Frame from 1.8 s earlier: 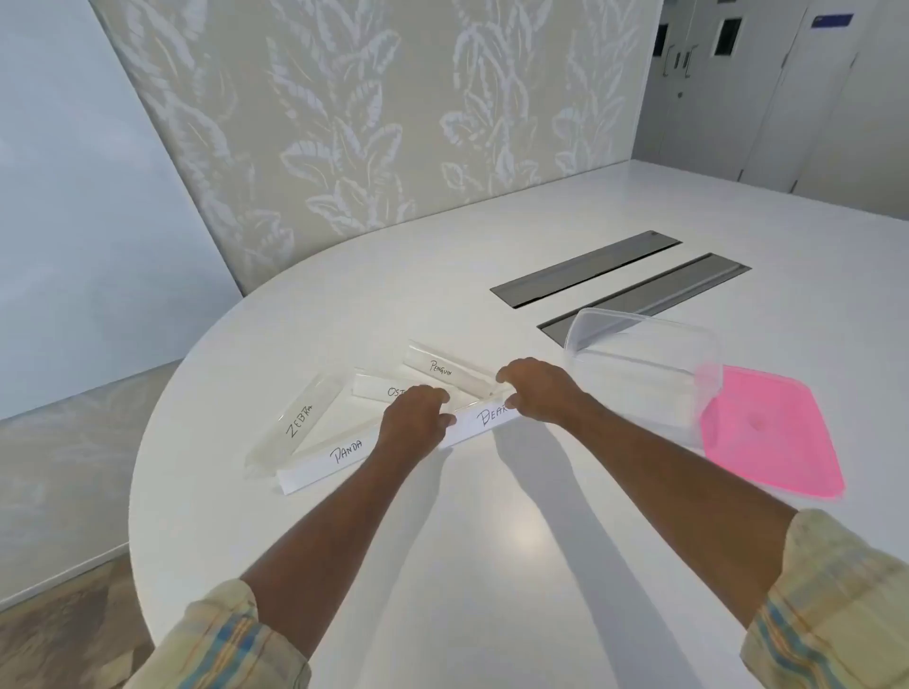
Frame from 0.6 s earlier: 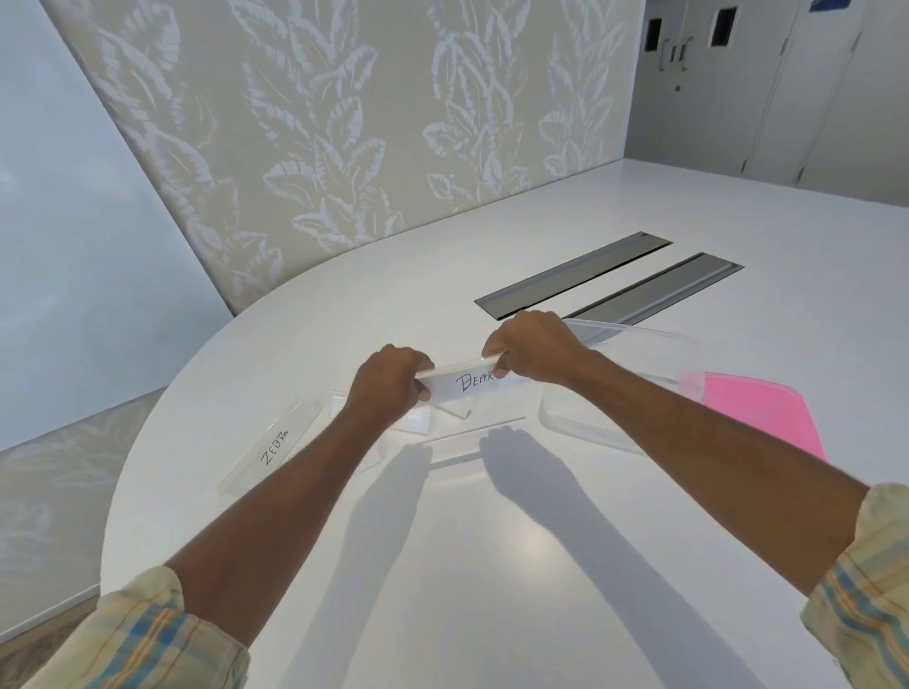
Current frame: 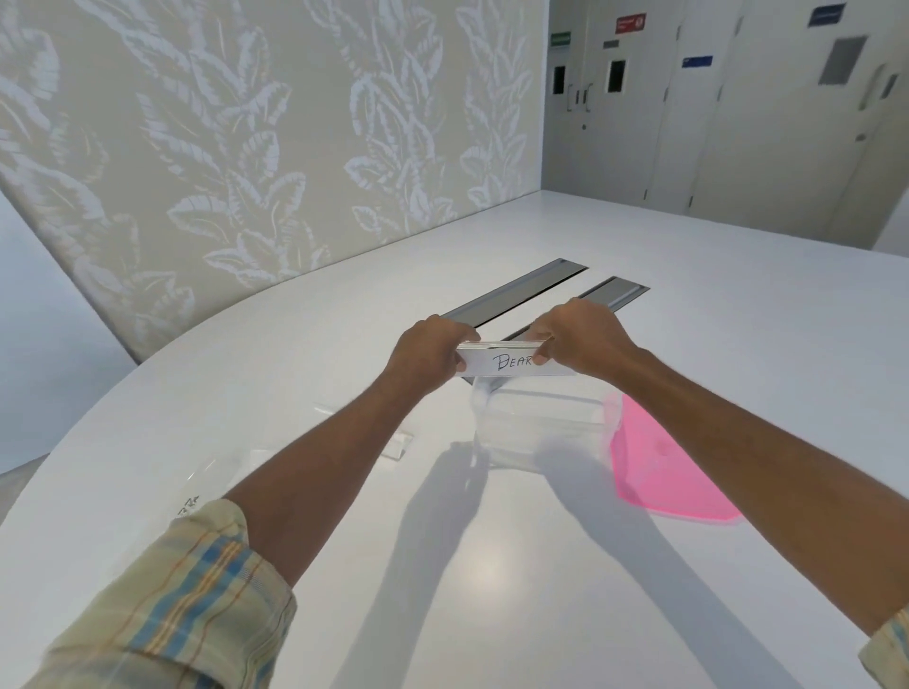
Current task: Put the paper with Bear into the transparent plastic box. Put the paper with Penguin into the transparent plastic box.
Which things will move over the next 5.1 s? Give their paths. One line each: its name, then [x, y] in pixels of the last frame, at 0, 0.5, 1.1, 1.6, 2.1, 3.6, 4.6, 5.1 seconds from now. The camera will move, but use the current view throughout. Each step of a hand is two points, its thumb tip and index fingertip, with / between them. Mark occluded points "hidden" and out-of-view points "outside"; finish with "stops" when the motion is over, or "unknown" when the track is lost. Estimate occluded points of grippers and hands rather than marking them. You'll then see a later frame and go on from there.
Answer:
Bear paper name plate: [508, 361] [535, 381] [540, 398] stops
Penguin paper name plate: [395, 442] [395, 442] [395, 442] [395, 442] [395, 442] [351, 423] [461, 349] [532, 375]
left hand: [451, 362]/[474, 341] [484, 375]/[504, 364] [493, 381]/[505, 380] [496, 387]/[507, 384] [480, 351]/[486, 346] [312, 424]/[332, 414] [405, 352]/[422, 344] [482, 379]/[486, 368]
right hand: [541, 356]/[534, 342] [568, 386]/[563, 368] [573, 402]/[569, 388] [573, 398]/[569, 386] [539, 358]/[540, 361] [383, 436]/[395, 425] [503, 356]/[499, 344] [573, 391]/[568, 376]

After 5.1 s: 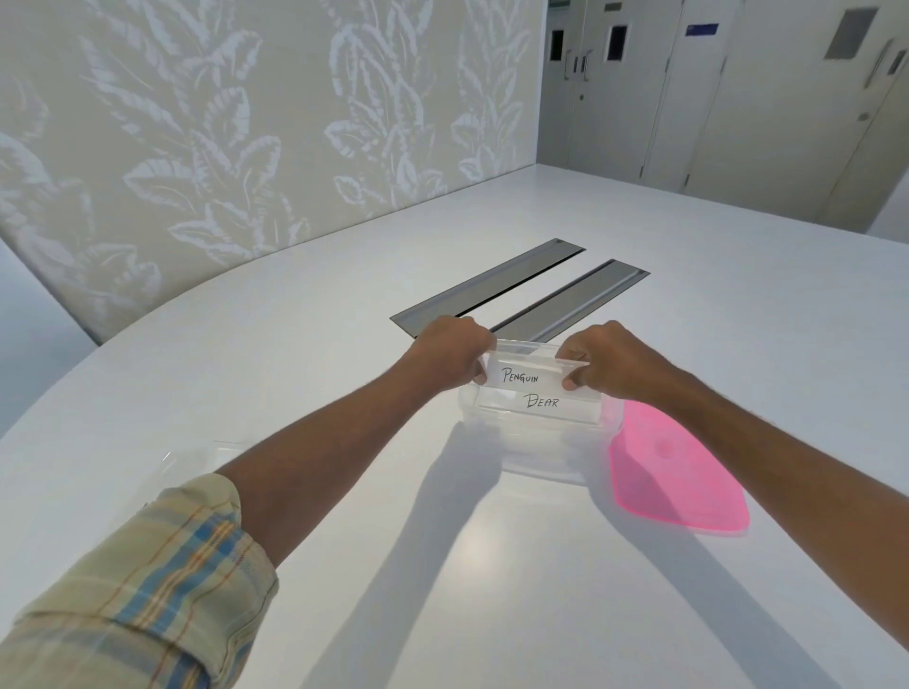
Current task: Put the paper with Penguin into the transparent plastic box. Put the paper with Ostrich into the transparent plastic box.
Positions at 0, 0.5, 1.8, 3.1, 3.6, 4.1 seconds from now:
Penguin paper name plate: [528, 374] [527, 412] [529, 430] stops
Ostrich paper name plate: [265, 457] [265, 457] [265, 457] [263, 463] [299, 423] [439, 364]
left hand: [473, 375]/[477, 362] [486, 407]/[486, 391] [356, 361]/[366, 361] [212, 463]/[241, 441] [240, 426]/[270, 411] [372, 363]/[395, 348]
right hand: [572, 391]/[568, 374] [574, 426]/[566, 407] [446, 377]/[457, 377] [321, 465]/[329, 458] [363, 420]/[362, 409] [496, 370]/[487, 350]

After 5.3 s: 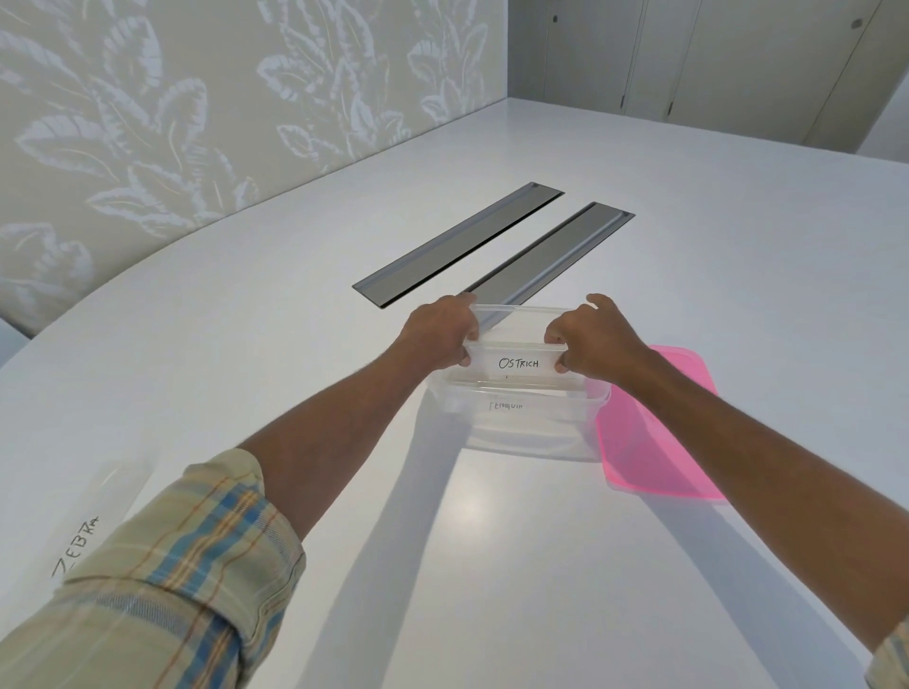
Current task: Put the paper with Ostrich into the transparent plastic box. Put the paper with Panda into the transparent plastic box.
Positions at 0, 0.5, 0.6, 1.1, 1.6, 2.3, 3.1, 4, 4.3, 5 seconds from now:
Panda paper name plate: [142, 583] [142, 583] [142, 583] [142, 583] [142, 583] [127, 596] [226, 482] [494, 344] [517, 354] [507, 386]
left hand: [463, 362]/[470, 339] [467, 353]/[471, 336] [462, 337]/[463, 323] [294, 389]/[284, 375] [95, 573]/[87, 543] [11, 659]/[76, 598] [97, 515]/[178, 469] [404, 337]/[449, 325] [446, 347]/[476, 334] [455, 382]/[466, 362]
right hand: [560, 369]/[555, 344] [549, 359]/[546, 338] [537, 346]/[537, 329] [365, 366]/[367, 369] [201, 514]/[195, 488] [191, 548]/[171, 525] [290, 447]/[269, 421] [545, 346]/[531, 322] [564, 354]/[553, 326] [548, 396]/[542, 370]

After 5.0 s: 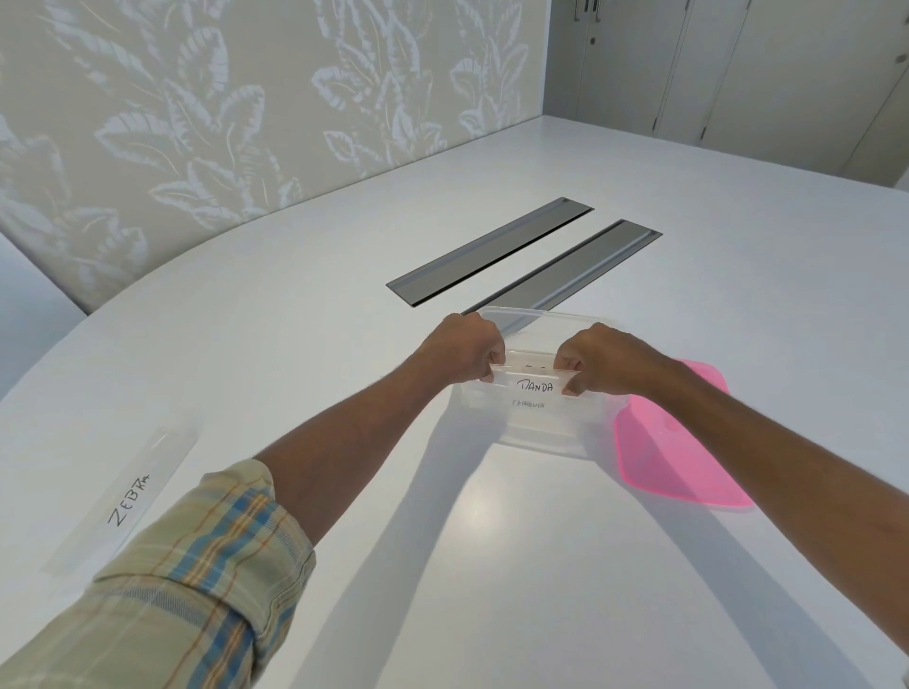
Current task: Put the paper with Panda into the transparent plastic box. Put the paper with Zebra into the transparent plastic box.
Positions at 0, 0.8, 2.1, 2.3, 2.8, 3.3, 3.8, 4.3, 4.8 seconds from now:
Zebra paper name plate: [128, 500] [128, 500] [120, 500] [121, 502] [154, 498] [197, 487] [270, 430] [399, 346] [526, 330]
left hand: [482, 377]/[493, 359] [481, 371]/[493, 363] [103, 532]/[68, 523] [95, 556]/[79, 544] [99, 564]/[107, 537] [118, 533]/[145, 483] [171, 468]/[218, 417] [334, 358]/[364, 324] [468, 332]/[492, 313]
right hand: [570, 396]/[565, 372] [568, 395]/[563, 380] [202, 434]/[196, 400] [182, 450]/[172, 416] [204, 460]/[180, 428] [250, 458]/[231, 444] [327, 402]/[306, 389] [460, 335]/[444, 314] [578, 338]/[572, 315]

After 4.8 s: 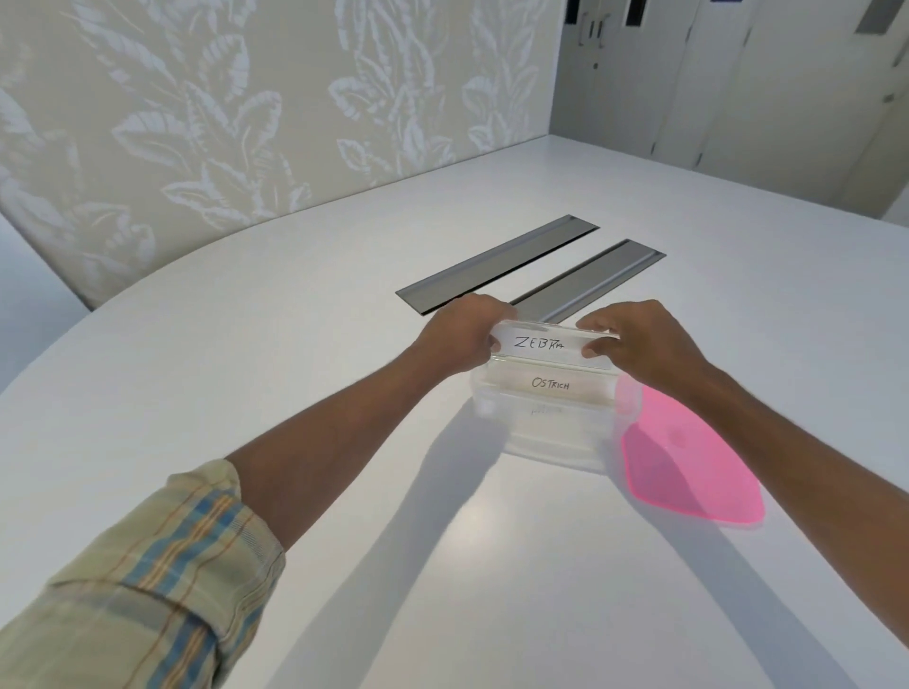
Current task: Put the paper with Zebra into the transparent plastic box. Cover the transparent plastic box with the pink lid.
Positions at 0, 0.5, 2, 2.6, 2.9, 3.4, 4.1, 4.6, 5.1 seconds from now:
Zebra paper name plate: [540, 342] [554, 360] [546, 378] stops
pink plastic lid: [686, 455] [686, 455] [686, 455] [709, 450] [719, 459] [796, 466] [808, 409] [656, 327] [580, 343]
left hand: [483, 343]/[507, 325] [507, 359]/[526, 341] [685, 393]/[675, 394] [707, 531]/[700, 515] [705, 523]/[711, 526] [709, 474]/[738, 479] [660, 395]/[694, 400] [552, 302]/[552, 292] [487, 333]/[492, 334]
right hand: [591, 353]/[585, 330] [610, 369]/[596, 357] [686, 364]/[679, 357] [776, 521]/[785, 506] [812, 535]/[796, 526] [796, 519]/[788, 518] [743, 431]/[750, 405] [707, 400]/[702, 374] [661, 379]/[661, 362]

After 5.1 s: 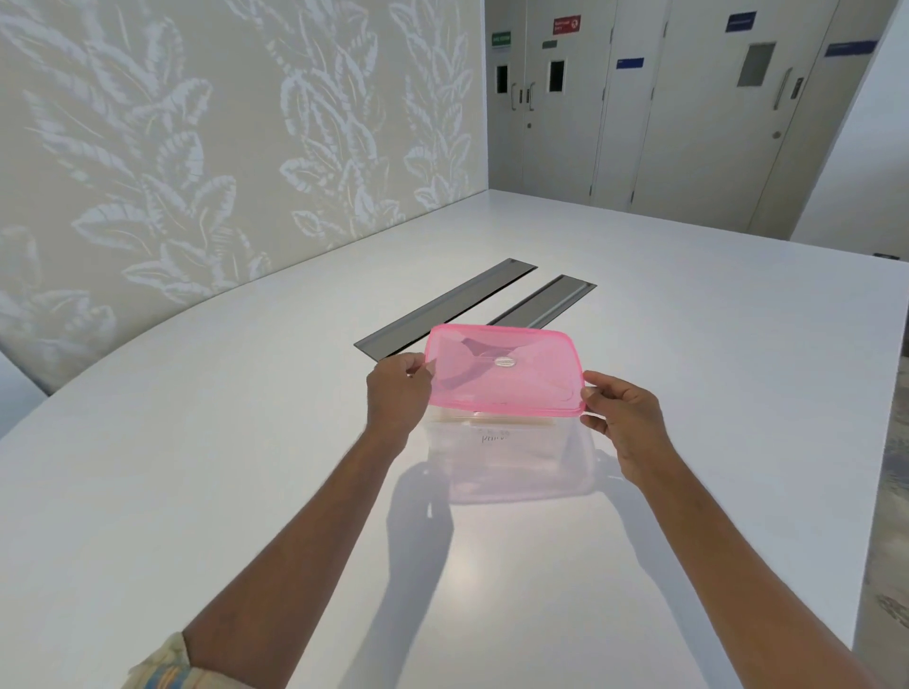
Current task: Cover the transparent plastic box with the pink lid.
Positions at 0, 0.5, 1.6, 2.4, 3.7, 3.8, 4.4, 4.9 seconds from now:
pink plastic lid: [504, 369] [495, 387] [499, 391] [500, 391] stops
left hand: [427, 371]/[430, 371] [416, 394]/[429, 395] [418, 396]/[426, 392] [452, 350]/[448, 355] [448, 341]/[442, 363] [448, 341]/[442, 362] [443, 353]/[437, 369] [440, 347]/[438, 363]
right hand: [584, 394]/[584, 379] [571, 407]/[570, 394] [575, 415]/[570, 403] [571, 416]/[566, 404] [545, 342]/[553, 363] [543, 342]/[552, 363] [542, 352]/[551, 369] [539, 352]/[549, 368]

